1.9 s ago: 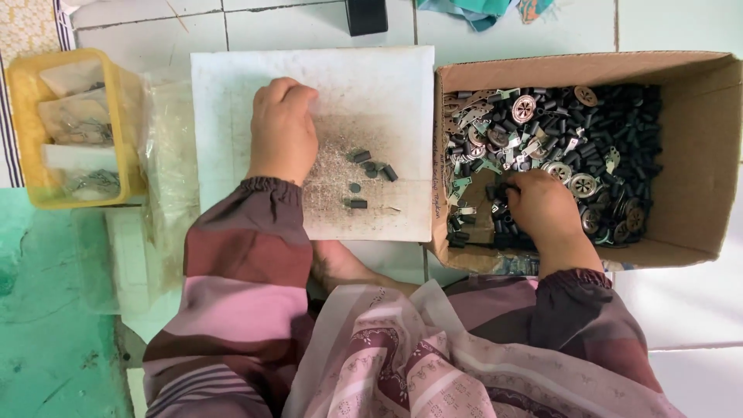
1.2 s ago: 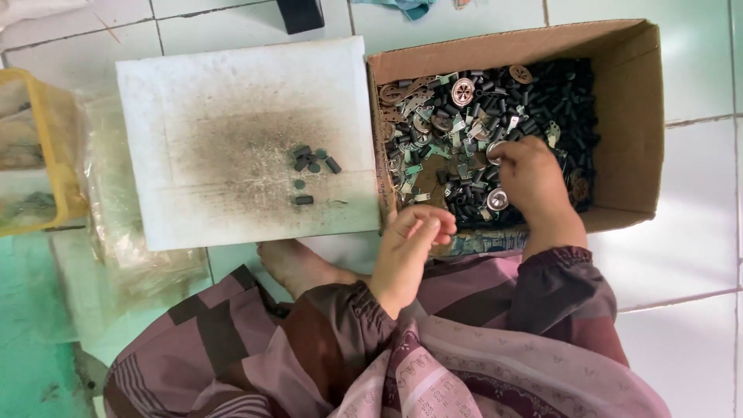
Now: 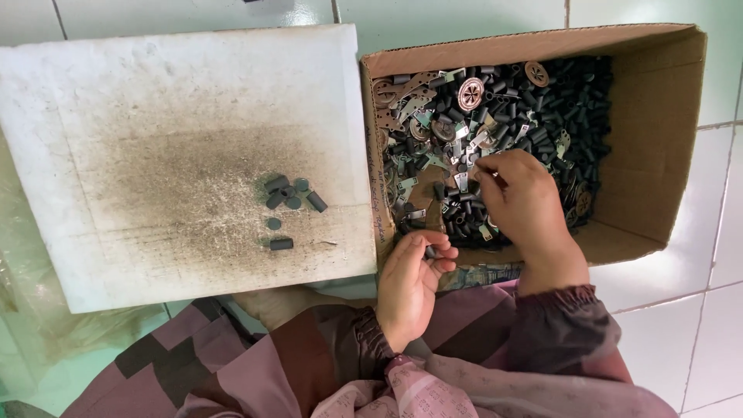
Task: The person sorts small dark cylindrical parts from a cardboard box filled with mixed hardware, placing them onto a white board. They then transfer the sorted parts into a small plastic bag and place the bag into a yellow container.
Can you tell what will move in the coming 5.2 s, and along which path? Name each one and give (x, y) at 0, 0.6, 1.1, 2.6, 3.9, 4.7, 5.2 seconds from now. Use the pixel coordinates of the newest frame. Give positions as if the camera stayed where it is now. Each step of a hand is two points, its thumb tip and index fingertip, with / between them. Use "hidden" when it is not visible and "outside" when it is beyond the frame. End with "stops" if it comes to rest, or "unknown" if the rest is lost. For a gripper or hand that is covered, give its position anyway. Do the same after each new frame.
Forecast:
handful of small dark cylinders: (431, 252) (430, 255) (428, 249) (429, 250) (429, 251) (255, 258) (260, 217)
left hand: (419, 237)/(442, 236) (423, 237)/(442, 242) (420, 235)/(439, 230) (403, 236)/(433, 219) (414, 236)/(443, 226) (272, 256)/(277, 249) (263, 225)/(251, 193)
right hand: (485, 172)/(476, 162) (486, 164)/(480, 157) (472, 185)/(465, 181) (460, 263)/(443, 237) (480, 191)/(480, 184) (366, 227)/(364, 222) (304, 225)/(290, 222)

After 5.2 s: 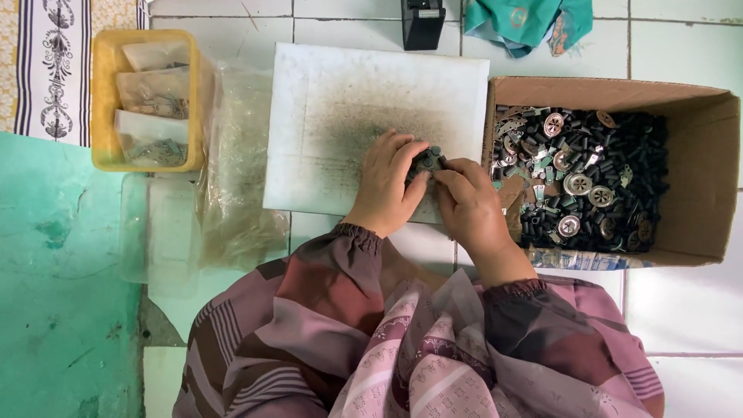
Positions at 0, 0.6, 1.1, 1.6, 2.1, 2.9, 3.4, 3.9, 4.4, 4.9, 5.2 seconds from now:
left hand: (423, 168)/(425, 143) (516, 213)/(522, 185) (515, 225)/(519, 208) (502, 208)/(509, 196) (503, 214)/(518, 210) (505, 213)/(519, 210) (504, 214)/(518, 211) (505, 211)/(519, 202) (505, 217)/(524, 216) stops
right hand: (443, 180)/(436, 173) (588, 208)/(588, 198) (528, 222)/(524, 208) (548, 194)/(550, 178) (549, 214)/(554, 207) (544, 187)/(548, 175) (541, 195)/(548, 188) (533, 209)/(533, 203) (529, 193)/(527, 186) (569, 186)/(574, 182) (567, 192)/(557, 188)

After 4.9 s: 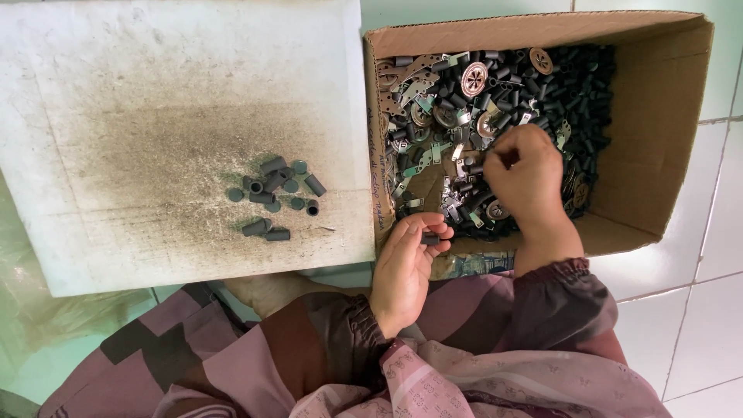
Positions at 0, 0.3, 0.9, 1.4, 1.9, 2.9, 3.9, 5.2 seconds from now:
handful of small dark cylinders: (431, 239) (431, 238) (429, 235) (431, 245) (433, 244) (427, 268) (266, 217) (252, 194)
left hand: (414, 225)/(437, 216) (414, 225)/(438, 215) (410, 224)/(435, 206) (411, 228)/(438, 214) (413, 225)/(441, 211) (433, 277)/(449, 266) (251, 204)/(254, 162) (173, 187)/(175, 146)
right hand: (496, 155)/(501, 152) (494, 164)/(482, 160) (473, 199)/(464, 186) (493, 182)/(487, 173) (480, 173)/(488, 164) (464, 171)/(463, 165) (293, 207)/(283, 168) (261, 99)/(241, 87)

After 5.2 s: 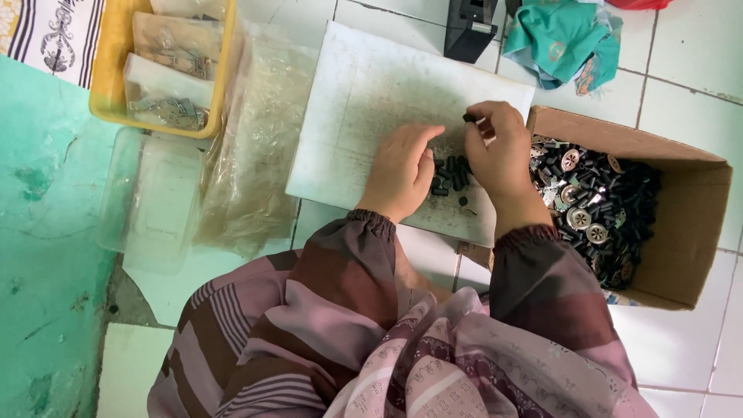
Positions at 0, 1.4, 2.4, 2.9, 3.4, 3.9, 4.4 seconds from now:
small clear plastic bag: hidden hidden hidden (270, 181) (269, 212) (327, 275) (428, 355)
left hand: (426, 147)/(442, 126) (350, 240)/(372, 200) (161, 206)/(200, 190) (177, 192)/(212, 182) (246, 209)/(243, 194) (291, 279)/(280, 271) (421, 388)/(413, 395)
right hand: (471, 123)/(471, 112) (419, 275)/(433, 258) (302, 229)/(298, 218) (274, 216)/(275, 192) (282, 276)/(266, 266) (388, 352)/(365, 345) outside

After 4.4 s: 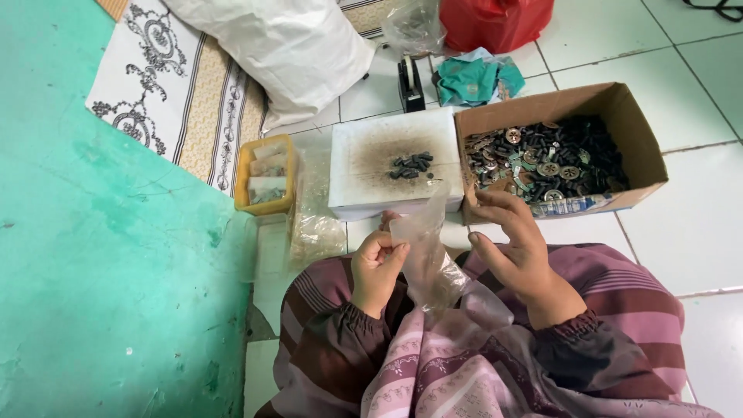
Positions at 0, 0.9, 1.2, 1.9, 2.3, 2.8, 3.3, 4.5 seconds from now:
small clear plastic bag: (427, 250) (461, 245) (455, 264) (394, 256) (396, 239) (403, 221) (377, 204) (408, 225)
left hand: (409, 244)/(404, 248) (467, 248)/(457, 217) (449, 252)/(449, 245) (380, 235)/(375, 243) (389, 238)/(386, 210) (370, 217)/(383, 204) (341, 196)/(352, 185) (384, 205)/(393, 189)
right hand: (474, 233)/(473, 208) (491, 226)/(494, 226) (464, 240)/(466, 239) (390, 258)/(391, 260) (395, 253)/(395, 254) (431, 188)/(431, 175) (428, 172)/(428, 156) (392, 199)/(383, 187)

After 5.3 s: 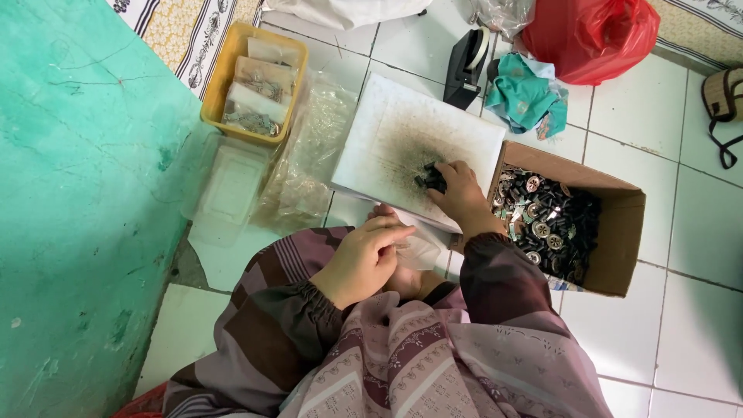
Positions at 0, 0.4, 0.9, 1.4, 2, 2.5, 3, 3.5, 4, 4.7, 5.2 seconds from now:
small clear plastic bag: (419, 250) (423, 244) (427, 241) (416, 244) (426, 240) (422, 240) (423, 241) (429, 248) (445, 268) (427, 269) (427, 273)
left hand: (390, 247)/(415, 229) (395, 242)/(420, 226) (398, 236)/(420, 220) (407, 232)/(423, 213) (402, 237)/(423, 215) (393, 239)/(415, 219) (395, 245)/(417, 225) (399, 246)/(421, 227) (417, 267)/(440, 248) (398, 266)/(424, 248) (401, 269)/(426, 252)
right hand: (432, 192)/(438, 167) (440, 190)/(442, 170) (444, 185)/(445, 176) (425, 235)/(420, 228) (439, 179)/(439, 164) (439, 179)/(430, 164) (440, 177)/(438, 167) (441, 182)/(447, 172) (474, 239)/(479, 227) (440, 188)/(435, 180) (455, 204)/(440, 192)

